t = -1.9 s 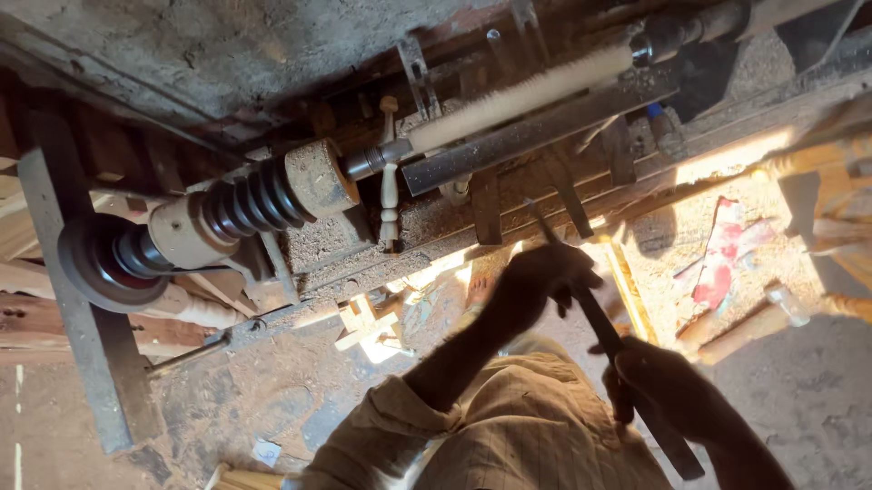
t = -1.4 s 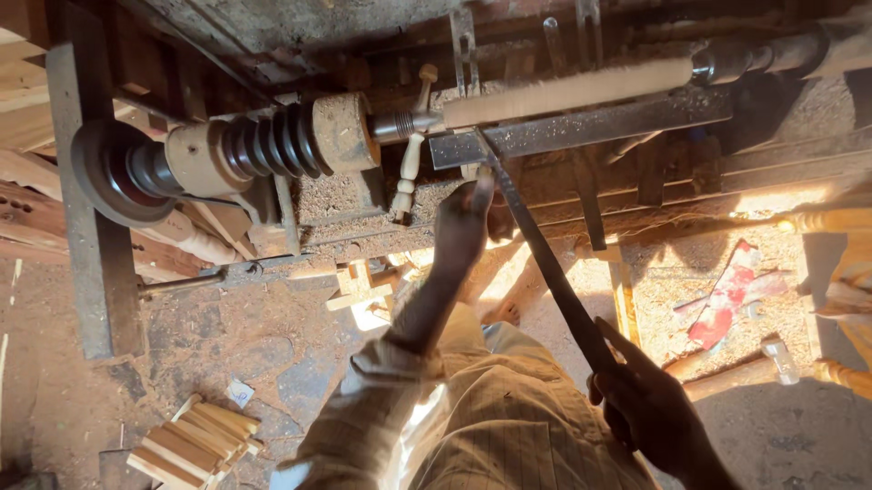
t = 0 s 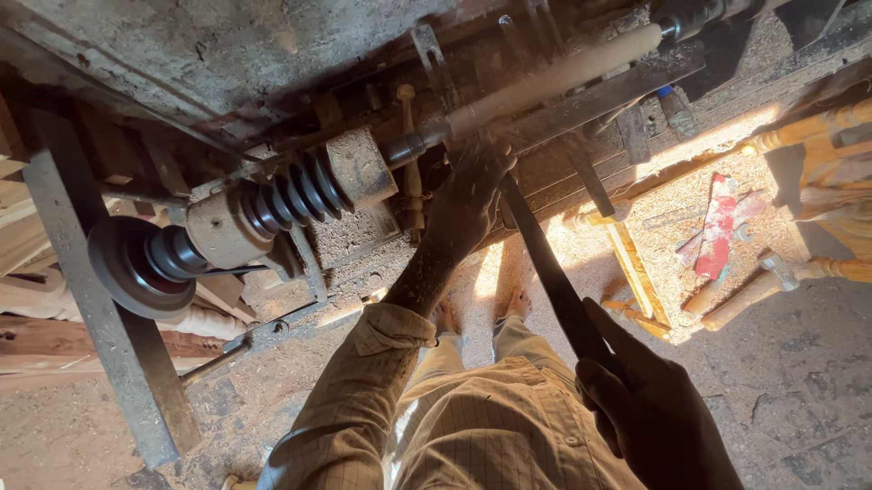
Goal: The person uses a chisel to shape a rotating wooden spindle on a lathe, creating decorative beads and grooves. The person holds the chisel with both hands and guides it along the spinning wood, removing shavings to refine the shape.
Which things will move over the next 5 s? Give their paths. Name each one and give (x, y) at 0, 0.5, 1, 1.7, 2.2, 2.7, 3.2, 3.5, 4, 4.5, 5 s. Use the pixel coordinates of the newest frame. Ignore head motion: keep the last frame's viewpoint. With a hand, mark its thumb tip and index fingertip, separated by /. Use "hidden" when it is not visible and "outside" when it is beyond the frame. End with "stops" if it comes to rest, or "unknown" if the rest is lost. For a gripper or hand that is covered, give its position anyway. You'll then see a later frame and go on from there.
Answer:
long flat metal chisel: (556, 289) (543, 291) (563, 286) (563, 285) (608, 259) (536, 291) (534, 300) (581, 273) (618, 221) (563, 269) (515, 299)
left hand: (505, 180)/(511, 155) (500, 181)/(512, 158) (507, 179)/(514, 158) (503, 174)/(509, 156) (511, 165)/(513, 150) (487, 176)/(505, 156) (485, 177)/(503, 157) (502, 173)/(508, 156) (509, 162)/(509, 144) (492, 170)/(503, 155) (486, 171)/(497, 153)
right hand: (583, 370)/(585, 316) (552, 372)/(560, 316) (597, 374)/(596, 313) (585, 373)/(588, 309) (658, 324)/(643, 267) (551, 369)/(560, 318) (540, 371)/(553, 315) (621, 349)/(618, 297) (692, 270)/(675, 238) (606, 354)/(608, 299) (508, 367)/(534, 316)

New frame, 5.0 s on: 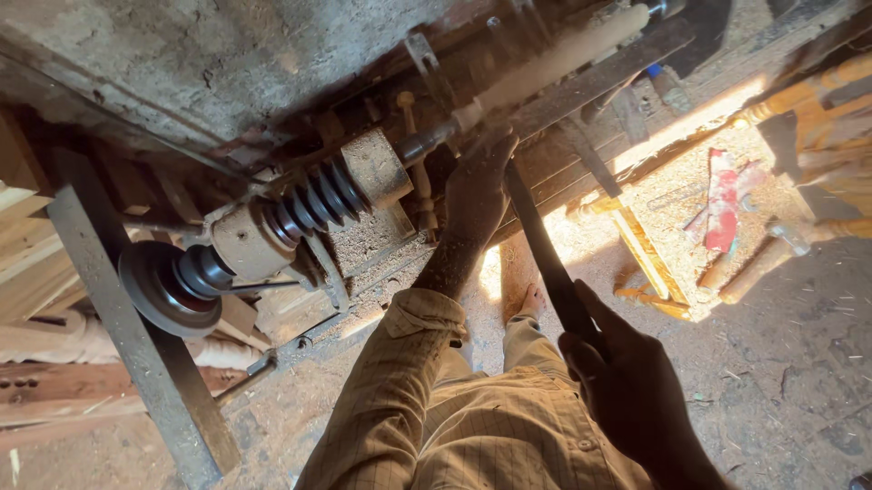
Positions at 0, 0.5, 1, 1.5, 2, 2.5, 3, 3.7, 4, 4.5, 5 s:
long flat metal chisel: (553, 272) (540, 279) (604, 265) (610, 244) (600, 243) (592, 252) (608, 240) (594, 244) (605, 239) (613, 238) (595, 241)
left hand: (505, 152)/(516, 131) (499, 154)/(514, 131) (533, 167)/(551, 141) (540, 163)/(546, 132) (535, 158)/(540, 130) (526, 161)/(540, 133) (530, 154)/(537, 133) (530, 155)/(536, 133) (524, 155)/(531, 130) (540, 149)/(547, 127) (538, 156)/(548, 128)
right hand: (560, 337)/(577, 285) (543, 343)/(554, 286) (638, 343)/(641, 291) (666, 328)/(653, 276) (649, 319)/(642, 267) (630, 322)/(626, 266) (657, 314)/(643, 259) (640, 323)/(632, 273) (657, 302)/(641, 253) (656, 307)/(650, 253) (633, 322)/(634, 280)

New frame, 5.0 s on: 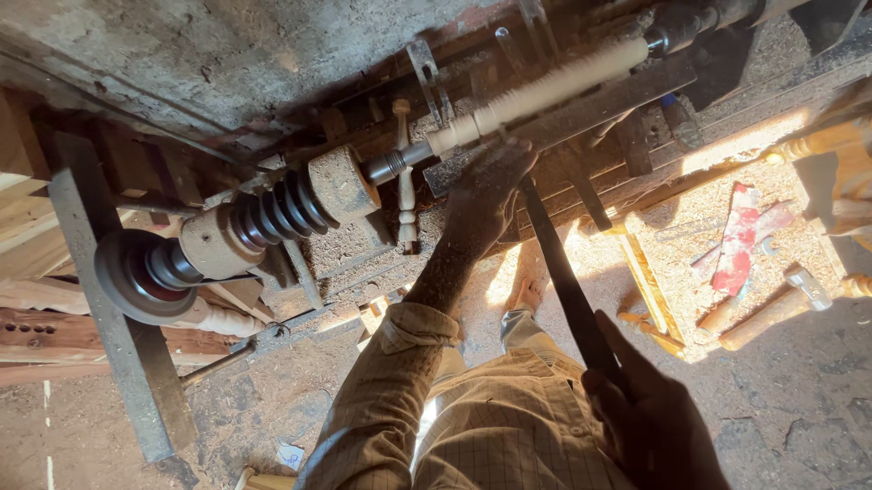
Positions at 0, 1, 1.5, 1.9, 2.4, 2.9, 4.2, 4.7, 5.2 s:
long flat metal chisel: (567, 283) (573, 277) (564, 283) (574, 280) (593, 277) (576, 276) (672, 216) (651, 211) (667, 204)
left hand: (525, 182)/(534, 156) (522, 173)/(531, 154) (527, 179)/(533, 157) (523, 172)/(530, 152) (525, 171)/(533, 152) (521, 175)/(530, 152) (562, 167)/(554, 142) (566, 168)/(560, 139) (553, 162)/(550, 139)
right hand: (588, 378)/(602, 331) (611, 379)/(617, 321) (589, 383)/(598, 328) (597, 369)/(608, 313) (625, 356)/(622, 296) (605, 356)/(609, 299) (741, 274)/(725, 229) (743, 291)/(729, 245) (745, 258)/(729, 219)

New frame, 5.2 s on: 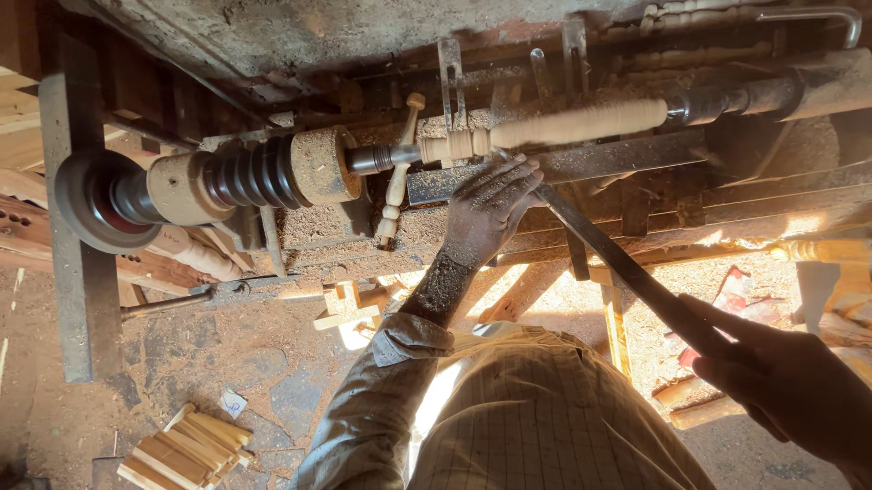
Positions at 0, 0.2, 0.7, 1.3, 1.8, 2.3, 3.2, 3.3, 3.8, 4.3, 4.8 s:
long flat metal chisel: (635, 278) (632, 278) (620, 291) (614, 342) (585, 377) (615, 352) (715, 318) (705, 323) (631, 314) (601, 319) (601, 312)
finished turned wooden sample spindle: (399, 174) (399, 174) (399, 174) (399, 174) (394, 176) (399, 199) (549, 158) (546, 158) (546, 150) (536, 153) (535, 148)
left hand: (536, 201)/(539, 177) (540, 203)/(540, 175) (541, 208)/(535, 178) (550, 299)/(565, 260) (415, 219)/(391, 183) (404, 223)/(389, 221) (514, 183)/(535, 137) (511, 181)/(533, 138) (517, 171)/(532, 132) (499, 174)/(526, 132) (502, 170)/(527, 130)
right hand: (695, 355)/(695, 309) (698, 367)/(695, 318) (670, 385)/(671, 326) (617, 451)/(638, 398) outside/(603, 457) (611, 486)/(640, 440) (707, 479)/(735, 427) (701, 487)/(725, 431) (654, 467)/(680, 415) (615, 446)/(642, 402) (615, 422)/(632, 374)

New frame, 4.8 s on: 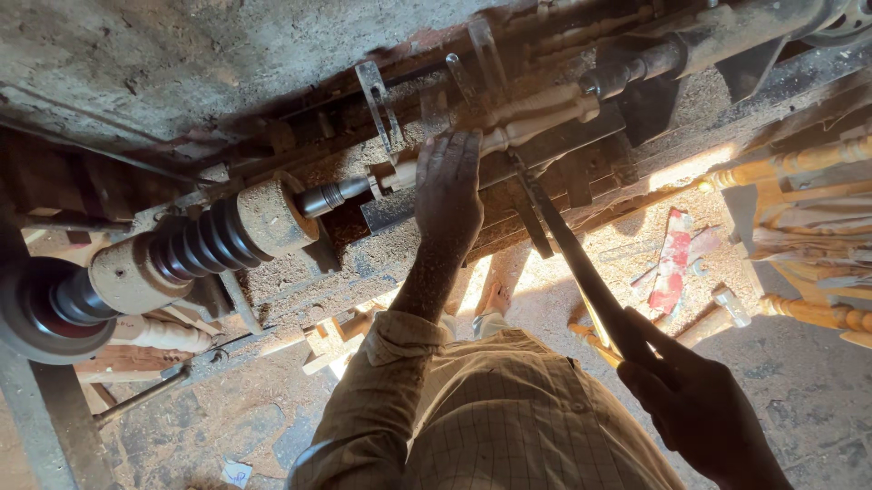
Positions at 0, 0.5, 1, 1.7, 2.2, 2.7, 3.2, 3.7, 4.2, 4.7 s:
long flat metal chisel: (586, 276) (577, 272) (581, 282) (580, 280) (575, 279) (579, 283) (607, 271) (603, 271) (617, 261) (618, 256)
finished turned wooden sample spindle: (486, 142) (414, 339) (356, 224) (359, 217) stops
left hand: (461, 169)/(477, 127) (399, 357)/(401, 335) (378, 228)/(341, 216) (516, 195)/(536, 175) (517, 196)/(531, 172) (524, 194)/(544, 172) (537, 179)/(541, 163) (540, 187)/(550, 166) (540, 182)/(546, 161) (537, 182)/(542, 159)
right hand: (626, 370)/(627, 323) (620, 371)/(621, 322) (616, 366)/(624, 318) (619, 368)/(631, 324) (620, 381)/(631, 331) (619, 381)/(622, 334) (657, 348)/(657, 306) (647, 355)/(649, 309) (690, 350)/(677, 302) (679, 328)/(672, 290)

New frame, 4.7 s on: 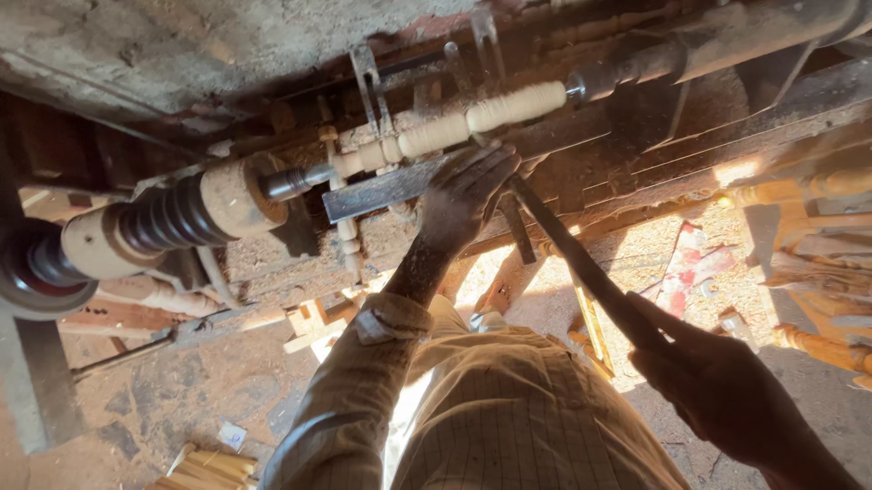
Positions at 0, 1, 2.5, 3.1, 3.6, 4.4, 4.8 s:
long flat metal chisel: (589, 272) (507, 303) (497, 303) (575, 285) (566, 270) (509, 237) (469, 219)
left hand: (513, 185)/(518, 162) (483, 201)/(491, 185) (477, 191)/(490, 175) (505, 185)/(511, 162) (497, 185)/(510, 159) (397, 376)/(384, 365) (384, 424)/(376, 419)
right hand: (643, 356)/(646, 314) (508, 407)/(542, 363) (491, 394)/(523, 345) (602, 357)/(610, 310) (597, 360)/(600, 304) (538, 309)/(538, 289) (486, 249)/(493, 225)

